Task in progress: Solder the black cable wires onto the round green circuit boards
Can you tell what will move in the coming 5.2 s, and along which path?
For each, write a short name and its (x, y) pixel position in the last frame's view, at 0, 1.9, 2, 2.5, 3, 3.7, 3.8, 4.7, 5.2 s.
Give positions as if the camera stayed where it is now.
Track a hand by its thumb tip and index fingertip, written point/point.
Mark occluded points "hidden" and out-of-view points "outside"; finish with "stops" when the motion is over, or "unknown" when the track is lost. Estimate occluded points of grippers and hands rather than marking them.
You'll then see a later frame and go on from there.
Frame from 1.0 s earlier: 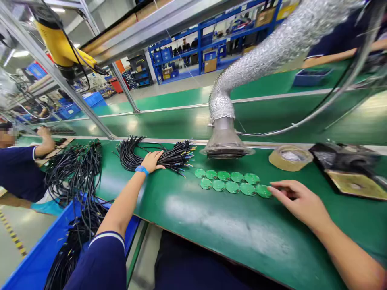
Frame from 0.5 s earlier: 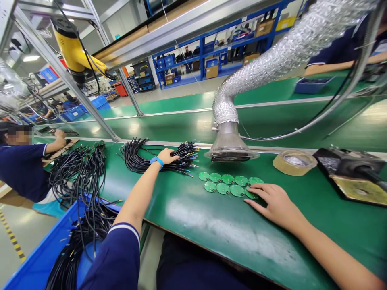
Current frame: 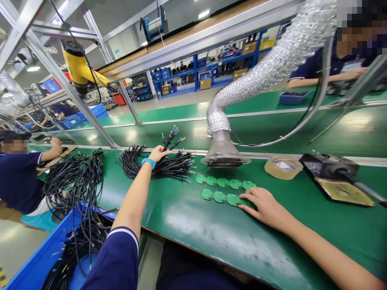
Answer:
strip of round green circuit boards: (232, 200) (249, 233) stops
soldering iron: (359, 185) (358, 261) (344, 274) (258, 264) (246, 260) (244, 260) (244, 259) (249, 257) (252, 256)
small bunch of black cables: (151, 160) (167, 191) (168, 191) (173, 191) stops
left hand: (172, 151)/(168, 153) (219, 209)/(217, 206) (220, 208)/(218, 207) (213, 228)/(212, 229) (213, 231)/(211, 233) (211, 229)/(210, 234) (211, 228)/(210, 234) (211, 225)/(212, 231) (211, 224)/(211, 230)
right hand: (239, 205)/(240, 198) (322, 249)/(336, 263) (311, 253)/(326, 264) (250, 269)/(248, 263) (242, 267)/(242, 263) (240, 264)/(242, 265) (238, 263)/(241, 264) unknown

